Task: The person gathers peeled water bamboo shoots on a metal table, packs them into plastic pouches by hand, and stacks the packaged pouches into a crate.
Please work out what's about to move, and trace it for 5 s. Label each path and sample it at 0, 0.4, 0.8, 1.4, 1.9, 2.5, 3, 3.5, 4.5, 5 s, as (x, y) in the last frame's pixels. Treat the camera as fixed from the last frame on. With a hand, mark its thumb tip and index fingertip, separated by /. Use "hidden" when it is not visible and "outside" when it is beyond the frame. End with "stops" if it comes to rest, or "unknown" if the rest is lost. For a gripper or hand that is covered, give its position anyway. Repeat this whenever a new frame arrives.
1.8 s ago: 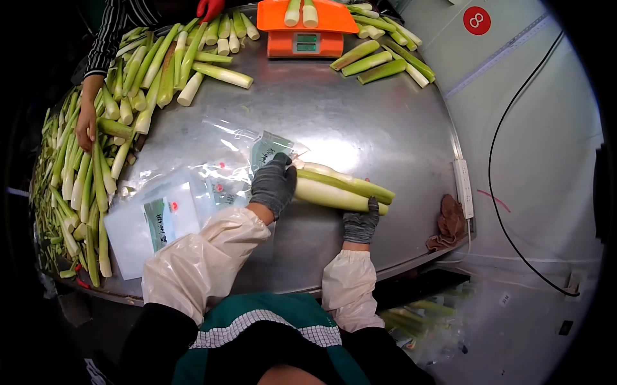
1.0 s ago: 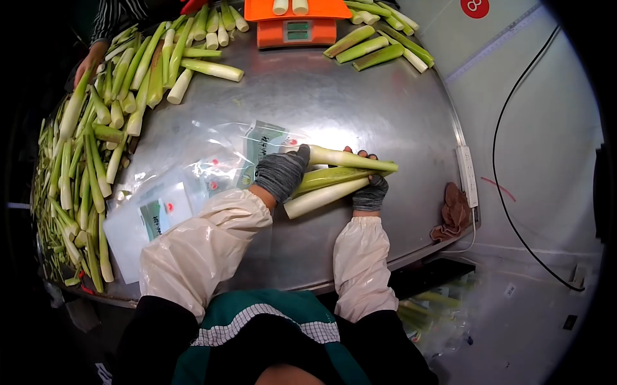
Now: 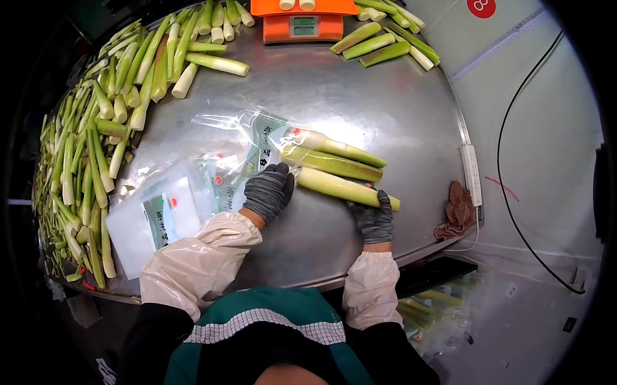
clear printed plastic pouch: (262, 142) (263, 143) (263, 146) (265, 145) (262, 151) (252, 157) (255, 152) (240, 160) (161, 150) (181, 172)
bunch of three water bamboo shoots: (335, 168) (335, 166) (325, 170) (319, 167) (311, 164) (304, 160) (308, 166) (277, 171) (164, 104) (174, 169)
left hand: (290, 177)/(282, 176) (294, 177)/(289, 175) (284, 190)/(287, 198) (295, 187)/(300, 191) (301, 189)/(304, 196) (297, 189)/(299, 198) (299, 193)/(300, 196) (152, 155)/(157, 171) (87, 122)/(89, 114) (115, 138)/(113, 139)
right hand: (379, 193)/(371, 187) (376, 199)/(366, 189) (347, 186)/(335, 178) (371, 169)/(374, 164) (336, 183)/(338, 147) (329, 150)/(320, 135) (300, 129)/(302, 130) (312, 102)/(309, 121) (261, 74)/(256, 75) (266, 110)/(263, 112)

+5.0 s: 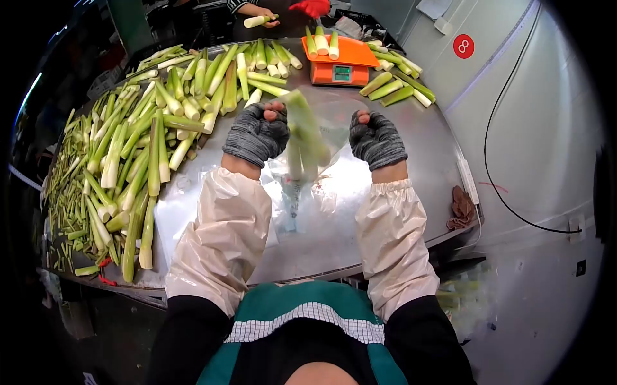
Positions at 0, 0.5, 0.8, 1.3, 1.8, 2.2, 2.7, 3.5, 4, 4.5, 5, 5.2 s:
clear printed plastic pouch: (310, 140) (325, 146) (336, 135) (482, 231) (475, 324) (449, 297) (438, 284) (439, 290) (439, 290) (439, 290) hidden hidden
bunch of three water bamboo shoots: (305, 138) (321, 144) (332, 141) (477, 222) (469, 325) (446, 296) (436, 283) (438, 290) (438, 290) (438, 290) hidden hidden
thick water bamboo shoot: hidden hidden hidden hidden (409, 189) (409, 189) (409, 189) (409, 189) (339, 155) (363, 177) (356, 188) (356, 188)
left hand: (269, 103)/(269, 103) (288, 108)/(289, 110) (263, 102)/(263, 112) (514, 160)/(517, 196) (514, 294)/(508, 302) (481, 279)/(476, 284) (477, 266)/(475, 270) (421, 270)/(417, 268) (332, 185)/(320, 153) (370, 211)/(357, 181) (256, 233)/(231, 213) (248, 232)/(236, 219)
right hand: (366, 113)/(366, 112) (360, 139)/(372, 126) (377, 118)/(386, 111) (534, 268)/(543, 253) (499, 353)/(499, 352) (453, 316)/(454, 315) (417, 284)/(425, 290) (412, 286)/(409, 285) (407, 269)/(408, 263) (379, 292)/(380, 287) (319, 229)/(319, 223) (300, 232)/(300, 226)

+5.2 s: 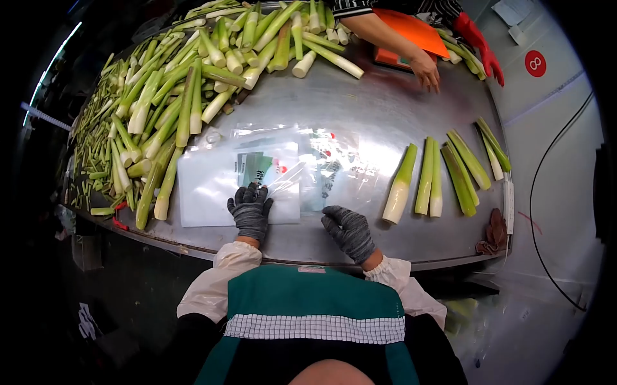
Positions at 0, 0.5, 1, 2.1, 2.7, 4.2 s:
thick water bamboo shoot: (400, 184) (400, 184) (400, 184) (405, 176) (415, 173) (364, 194)
pair of water bamboo shoots: (430, 178) (430, 178) (430, 178) (430, 178) (435, 164) (354, 181)
clear printed plastic pouch: (255, 173) (265, 177) (275, 183) (287, 160) (310, 160) (300, 156)
left hand: (272, 203)/(262, 186) (269, 204)/(267, 188) (296, 218)/(276, 189) (262, 196)/(256, 187) (281, 190)/(279, 181) (309, 190)/(304, 187)
right hand: (327, 220)/(329, 212) (298, 188)/(301, 183) (294, 194)/(304, 201) (388, 182)/(417, 164) (413, 167)/(438, 146) (397, 175)/(396, 165)

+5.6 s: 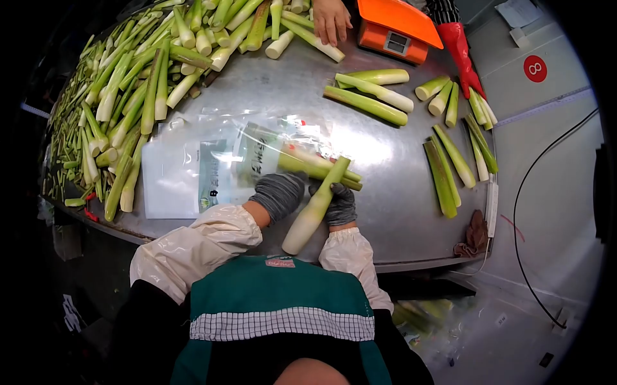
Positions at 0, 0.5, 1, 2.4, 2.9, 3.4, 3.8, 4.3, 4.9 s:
thick water bamboo shoot: (316, 207) (355, 196) (290, 182) (398, 114) (456, 321) outside (410, 338) (403, 317) (420, 317)
pair of water bamboo shoots: (316, 166) (310, 160) (310, 160) (457, 116) (475, 277) outside (406, 342) (406, 316) (405, 312)
clear printed plastic pouch: (258, 154) (255, 150) (245, 153) (420, 152) (484, 314) outside (410, 351) (411, 318) (420, 317)
left hand: (296, 187)/(295, 183) (282, 181)/(277, 173) (280, 187)/(275, 184) (279, 79)/(275, 105) (509, 236)/(508, 254) (488, 382)/outside (435, 332)/(429, 335) (443, 316)/(435, 319) (432, 283)/(426, 286)
right hand: (333, 187)/(330, 162) (389, 195)/(390, 190) (315, 182)/(304, 181) (501, 148)/(496, 163) (529, 296)/(525, 308) outside (406, 371)/(401, 371) (387, 312)/(386, 312) (430, 325)/(442, 322)

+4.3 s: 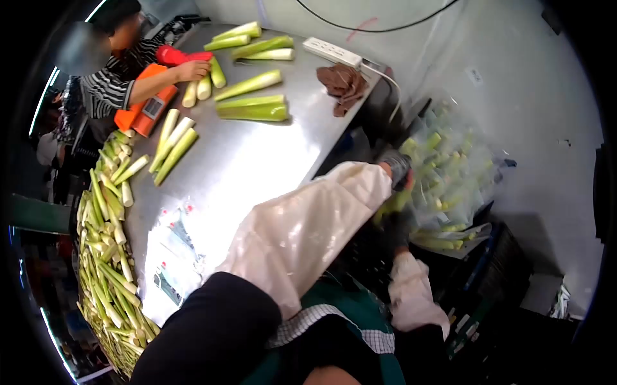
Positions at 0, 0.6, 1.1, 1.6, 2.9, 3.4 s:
thick water bamboo shoot: (388, 207) (382, 194) hidden hidden hidden hidden
clear printed plastic pouch: (172, 274) (172, 274) (172, 274) (163, 281) (158, 265) (165, 268)
left hand: (409, 160)/(408, 171) (313, 173)/(317, 179) (188, 276)/(163, 277) (175, 288)/(169, 284) (173, 278)/(162, 274) (177, 300)/(172, 295)
right hand: (382, 218)/(384, 217) (402, 184)/(411, 166) (268, 238)/(260, 227) (201, 280)/(199, 273) (161, 272)/(169, 275) (173, 286)/(172, 285)

